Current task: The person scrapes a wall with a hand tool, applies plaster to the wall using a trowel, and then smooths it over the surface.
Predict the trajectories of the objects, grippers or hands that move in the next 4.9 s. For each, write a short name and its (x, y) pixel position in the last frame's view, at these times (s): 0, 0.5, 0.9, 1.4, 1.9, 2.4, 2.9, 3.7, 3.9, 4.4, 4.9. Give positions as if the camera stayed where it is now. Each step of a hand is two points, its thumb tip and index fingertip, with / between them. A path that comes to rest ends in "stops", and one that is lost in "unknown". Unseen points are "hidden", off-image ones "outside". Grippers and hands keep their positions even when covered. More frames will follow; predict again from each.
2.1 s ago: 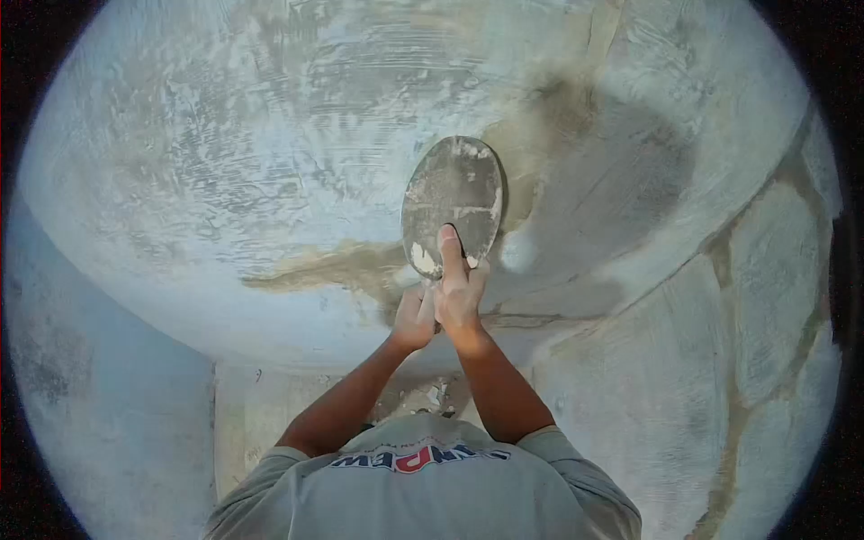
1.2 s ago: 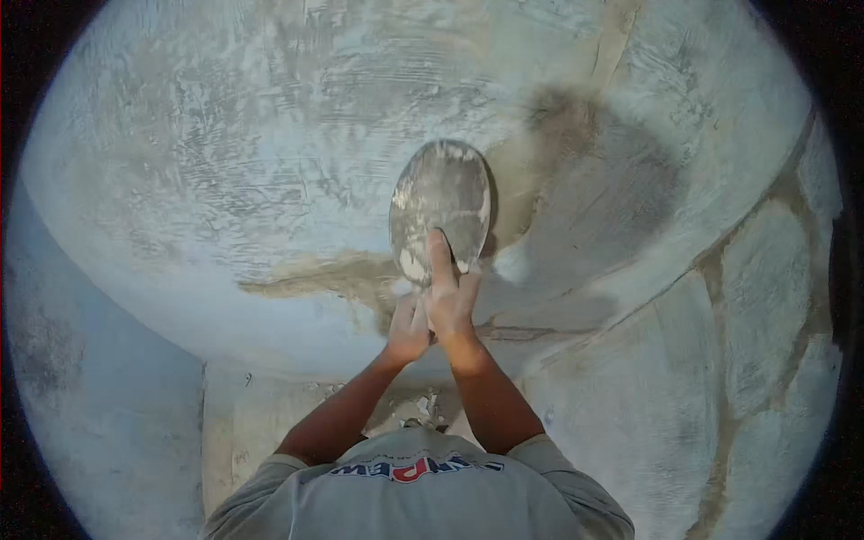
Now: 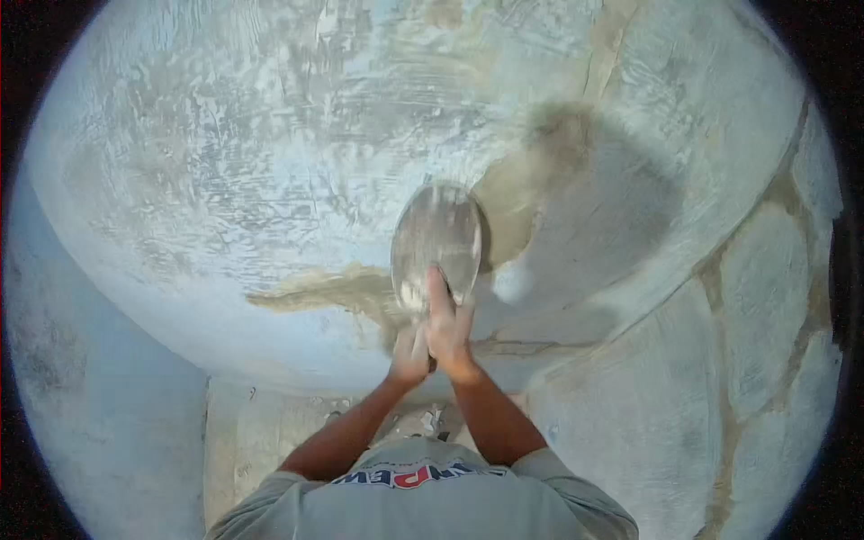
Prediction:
oval metal plastering trowel: (436, 248) (436, 215) (429, 224) (433, 200) (421, 229) (418, 254) (434, 227) (437, 243) (437, 219) (437, 242) (431, 274)
left hand: (423, 325)/(434, 338) (433, 327)/(428, 323) (419, 315)/(428, 325) (421, 305)/(421, 302) (421, 324)/(425, 327) (421, 330)/(420, 316) (425, 322)/(436, 331) (426, 317)/(438, 332) (426, 316)/(440, 328) (423, 327)/(432, 345) (417, 339)/(424, 345)
right hand: (433, 277)/(427, 270) (438, 247)/(428, 243) (418, 272)/(428, 248) (418, 264)/(425, 235) (421, 269)/(422, 250) (419, 267)/(423, 246) (426, 258)/(423, 256) (426, 263)/(425, 257) (427, 252)/(425, 250) (427, 272)/(426, 267) (423, 289)/(422, 283)

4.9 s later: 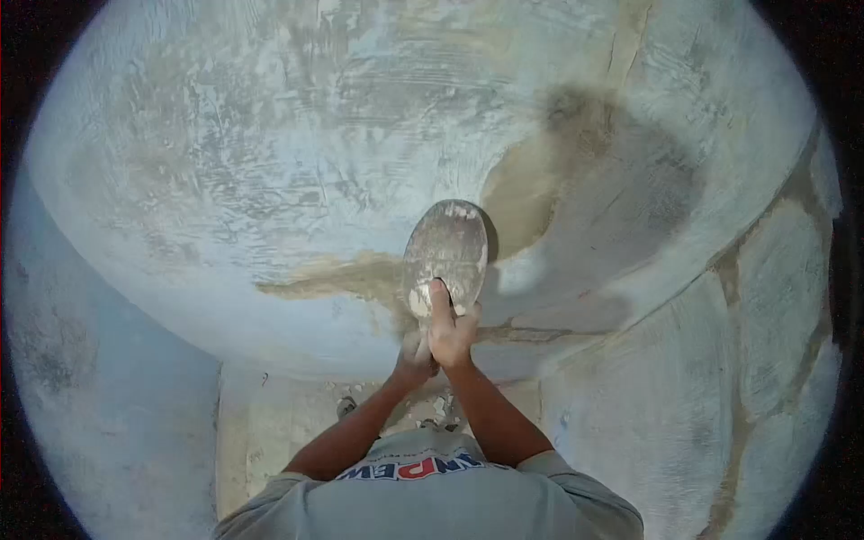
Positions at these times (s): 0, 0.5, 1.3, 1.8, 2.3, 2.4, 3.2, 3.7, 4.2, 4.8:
oval metal plastering trowel: (445, 262) (445, 242) (449, 212) (440, 251) (454, 253) (457, 221) (449, 234) (443, 239) (444, 233) (441, 242)
left hand: (430, 328)/(438, 335) (432, 320)/(441, 330) (435, 304)/(445, 305) (448, 328)/(462, 335) (453, 276)/(452, 264) (456, 258)/(457, 248) (440, 259)/(450, 249) (437, 262)/(455, 261) (435, 253)/(447, 248) (437, 257)/(446, 255)
right hand: (438, 279)/(436, 271) (436, 267)/(434, 261) (440, 247)/(436, 246) (448, 357)/(452, 334) (461, 334)/(448, 343) (459, 314)/(446, 323) (451, 320)/(444, 331) (460, 324)/(447, 335) (454, 318)/(447, 317) (450, 320)/(441, 319)

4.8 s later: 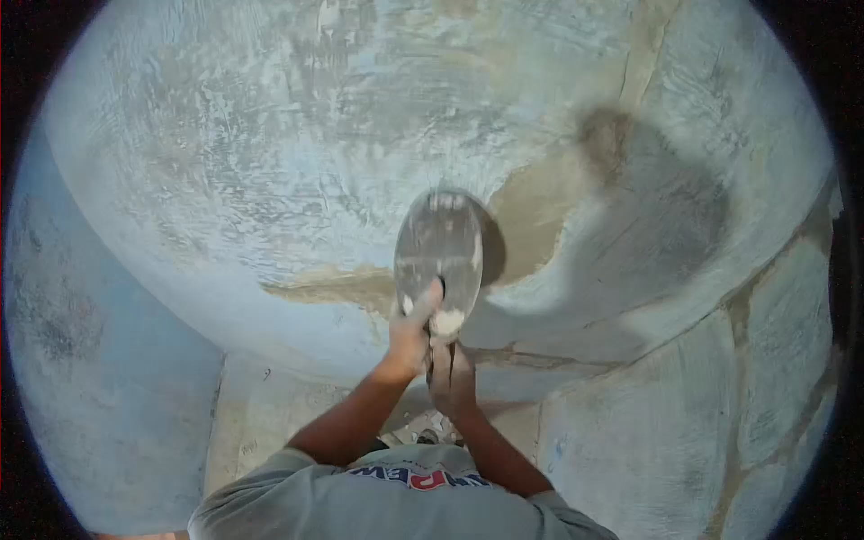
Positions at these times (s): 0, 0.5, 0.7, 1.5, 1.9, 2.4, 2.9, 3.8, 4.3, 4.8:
oval metal plastering trowel: (439, 263) (435, 236) (438, 276) (433, 277) (433, 280) (430, 273) (427, 255) (421, 250) (425, 272) (422, 272)
left hand: (431, 279)/(442, 278) (434, 272)/(436, 264) (439, 292)/(438, 283) (433, 293)/(436, 281) (430, 296)/(435, 285) (428, 289)/(424, 274) (429, 281)/(432, 273) (424, 276)/(418, 261) (421, 289)/(421, 280) (420, 290)/(425, 282)
right hand: (442, 342)/(434, 340) (439, 330)/(429, 338) (440, 347)/(430, 349) (437, 344)/(431, 357) (429, 352)/(425, 358) (421, 348)/(420, 343) (427, 340)/(419, 357) (415, 337)/(416, 340) (422, 345)/(419, 347) (421, 349)/(417, 355)

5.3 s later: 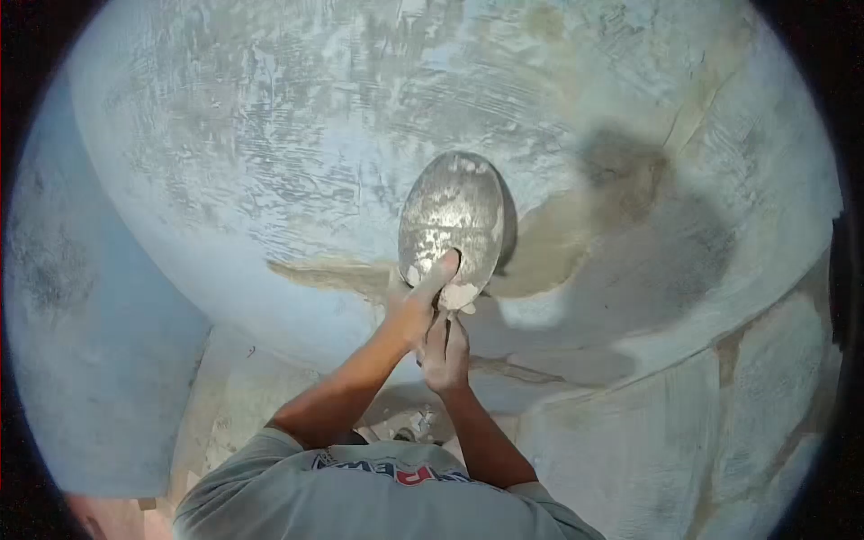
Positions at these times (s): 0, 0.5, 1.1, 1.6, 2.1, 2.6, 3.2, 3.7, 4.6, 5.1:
oval metal plastering trowel: (451, 229) (442, 267) (429, 261) (451, 317) (464, 317) (474, 305) (468, 313) (486, 276) (478, 303) (488, 276)
left hand: (446, 274)/(450, 267) (442, 289)/(447, 279) (425, 277)/(426, 270) (451, 341)/(454, 340) (467, 337)/(459, 327) (474, 327)/(474, 322) (471, 326)/(470, 333) (491, 309)/(489, 299) (482, 320)/(478, 308) (487, 306)/(488, 298)
right hand: (426, 333)/(427, 327) (426, 348)/(425, 352) (421, 340)/(419, 345) (433, 377)/(427, 387) (423, 373)/(427, 366) (424, 355)/(426, 354) (426, 362)/(428, 354) (431, 358)/(447, 345) (444, 358)/(443, 353) (441, 350)/(445, 346)

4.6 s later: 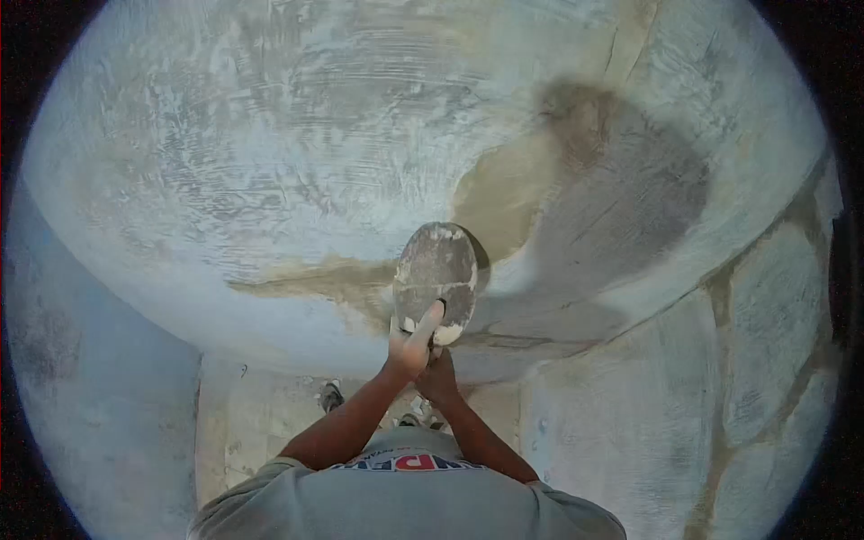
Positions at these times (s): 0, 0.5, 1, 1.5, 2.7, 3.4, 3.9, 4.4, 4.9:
oval metal plastering trowel: (436, 283) (441, 253) (428, 299) (423, 297) (422, 296) (431, 287) (434, 297) stops
left hand: (439, 302)/(435, 290) (440, 287)/(441, 277) (427, 322)/(431, 326) (423, 321)/(427, 318) (431, 307)/(428, 298) (430, 315)/(430, 305) (430, 317)/(432, 320) (434, 318)/(436, 321) (430, 316)/(431, 313)
right hand: (414, 346)/(413, 341) (411, 337)/(415, 333) (396, 359)/(402, 348) (379, 360)/(391, 342) (393, 342)/(401, 329) (399, 352)/(404, 348) (400, 357)/(405, 361) stops

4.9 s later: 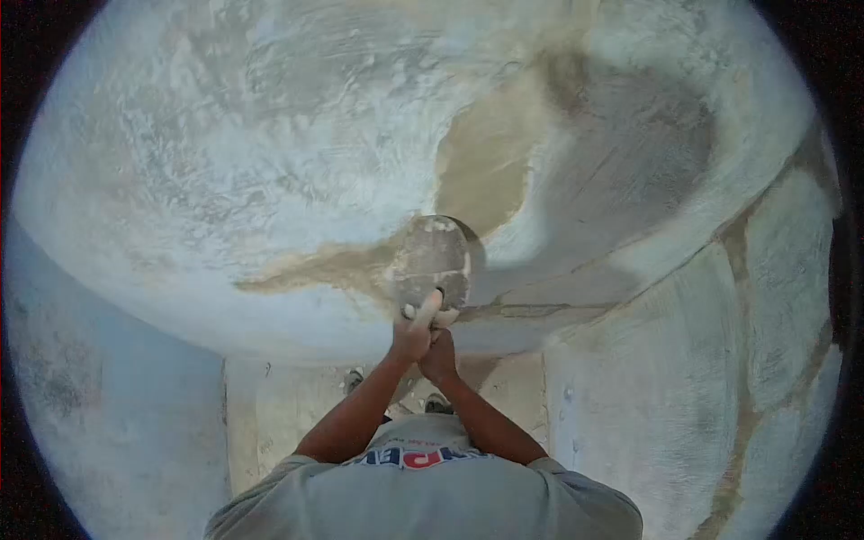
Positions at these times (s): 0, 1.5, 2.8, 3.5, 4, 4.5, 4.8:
oval metal plastering trowel: (432, 271) (434, 233) (428, 216) (445, 186) (503, 116) (479, 137) (504, 107)
left hand: (433, 294)/(434, 290) (443, 264)/(440, 253) (442, 237)/(433, 223) (474, 207)/(466, 198) (521, 165)/(487, 168) (503, 171)/(484, 170) (529, 147)/(508, 146)
right hand: (409, 335)/(415, 338) (413, 320)/(419, 311) (396, 298)/(396, 279) (397, 279)/(403, 256) (422, 243)/(410, 247) (405, 264)/(395, 262) (416, 243)/(402, 233)

